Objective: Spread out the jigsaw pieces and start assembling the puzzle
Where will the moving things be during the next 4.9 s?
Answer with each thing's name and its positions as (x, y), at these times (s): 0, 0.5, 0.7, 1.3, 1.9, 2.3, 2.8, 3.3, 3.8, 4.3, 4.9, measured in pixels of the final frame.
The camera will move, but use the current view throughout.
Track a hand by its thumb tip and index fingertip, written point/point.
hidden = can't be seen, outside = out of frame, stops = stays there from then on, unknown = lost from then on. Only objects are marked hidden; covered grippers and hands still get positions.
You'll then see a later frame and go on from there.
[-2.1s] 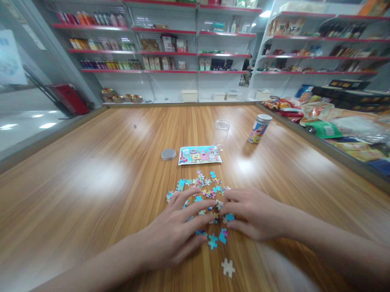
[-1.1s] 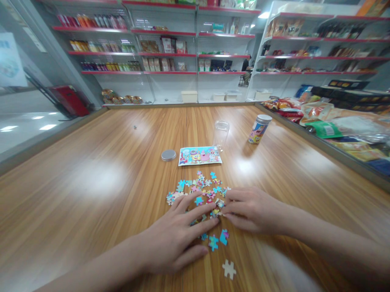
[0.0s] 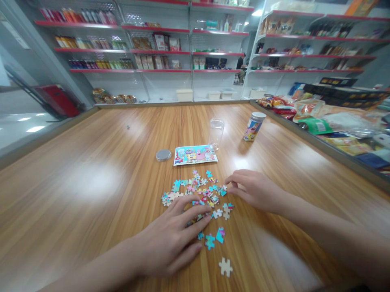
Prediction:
dark blue and white jigsaw piece: hidden hidden hidden hidden hidden (176, 201) (164, 219) stops
left hand: (196, 243)/(213, 222) (196, 243)/(214, 221) (194, 243)/(213, 221) (195, 244)/(211, 225) (168, 198)/(175, 195) (170, 204)/(177, 199) (166, 208)/(168, 209) (169, 200)/(175, 198) (167, 196)/(176, 193) (162, 185)/(166, 185) (160, 192)/(157, 192)
right hand: (231, 188)/(228, 188) (233, 215)/(227, 216) (231, 213)/(230, 216) (231, 281)/(227, 268) (229, 200)/(237, 204) (228, 200)/(237, 206) (226, 202)/(237, 207) stops

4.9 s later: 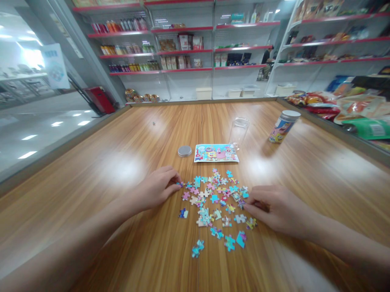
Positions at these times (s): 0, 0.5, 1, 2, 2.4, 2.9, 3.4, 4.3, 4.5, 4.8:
left hand: (180, 186)/(177, 185) (181, 181)/(182, 180) (176, 178)/(176, 179) (191, 200)/(193, 201) (195, 205)/(204, 191) (198, 202)/(206, 200) (197, 204)/(202, 206) (201, 223)/(200, 221) (196, 218)/(197, 222) (196, 224)/(192, 225)

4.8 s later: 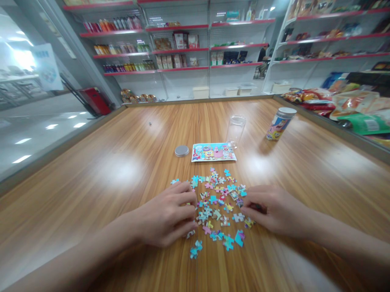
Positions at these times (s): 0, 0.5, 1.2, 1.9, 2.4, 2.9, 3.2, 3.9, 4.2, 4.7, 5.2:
left hand: (194, 224)/(190, 226) (201, 224)/(203, 217) (203, 222)/(209, 222) (205, 224)/(212, 224) (204, 221)/(211, 218) (200, 218)/(209, 221) (202, 235)/(215, 226) (205, 239)/(219, 201) (206, 235)/(218, 197) (208, 225)/(216, 190) (211, 223)/(207, 181)
right hand: (246, 210)/(251, 216) (245, 209)/(248, 214) (238, 257)/(226, 230) (235, 265)/(220, 236) (235, 268)/(217, 238) (237, 258)/(222, 235) (237, 253)/(231, 239) (235, 235)/(220, 198) (233, 234)/(219, 197) (229, 225)/(218, 191) (232, 217)/(221, 185)

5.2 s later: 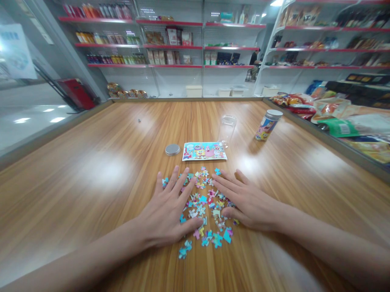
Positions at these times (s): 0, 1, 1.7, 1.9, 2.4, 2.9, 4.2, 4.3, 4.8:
left hand: (201, 221)/(198, 180) (202, 224)/(204, 183) (201, 224)/(203, 187) (201, 224)/(204, 187) (200, 228)/(211, 192) (200, 235)/(215, 201) unknown
right hand: (221, 215)/(212, 183) (218, 218)/(207, 185) (221, 211)/(208, 185) (219, 212)/(206, 186) (235, 199)/(223, 179) (233, 202)/(224, 194) (228, 197)/(229, 197) (228, 195)/(228, 195) (230, 203)/(227, 198)

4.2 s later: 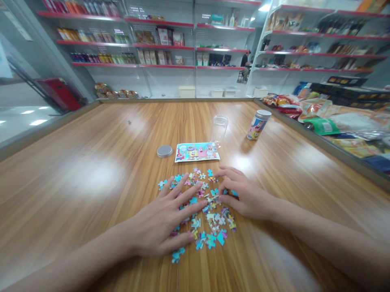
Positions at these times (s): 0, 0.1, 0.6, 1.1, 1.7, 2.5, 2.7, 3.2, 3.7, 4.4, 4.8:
right hand: (222, 197)/(222, 197) (221, 195)/(221, 195) (223, 203)/(220, 198) (222, 206)/(220, 199) (221, 200)/(215, 197) (223, 198)/(217, 192) (222, 201)/(214, 196) (221, 204)/(210, 197) (220, 204)/(210, 197) (221, 211)/(209, 203) (220, 212)/(209, 204)

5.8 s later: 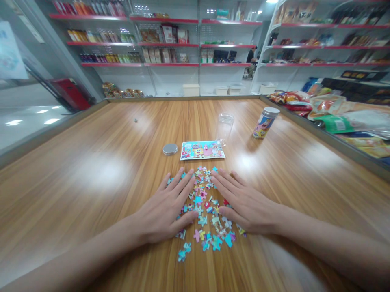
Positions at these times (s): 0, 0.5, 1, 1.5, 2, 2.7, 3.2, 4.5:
pile of colorful jigsaw pieces: (206, 208) (208, 208) (207, 209) (208, 209) (208, 209) (206, 210) (206, 213) (203, 218)
left hand: (195, 213)/(197, 178) (189, 208)/(194, 176) (190, 207)/(194, 176) (190, 207)/(194, 176) (190, 209)/(194, 176) (194, 221)/(199, 181) (194, 227)/(202, 186) (198, 204)/(206, 181)
right hand: (219, 211)/(211, 180) (232, 193)/(222, 186) (230, 197)/(223, 193) (236, 187)/(226, 183) (234, 183)/(230, 181) (220, 210)/(210, 182) (222, 212)/(207, 189) (216, 199)/(206, 182)

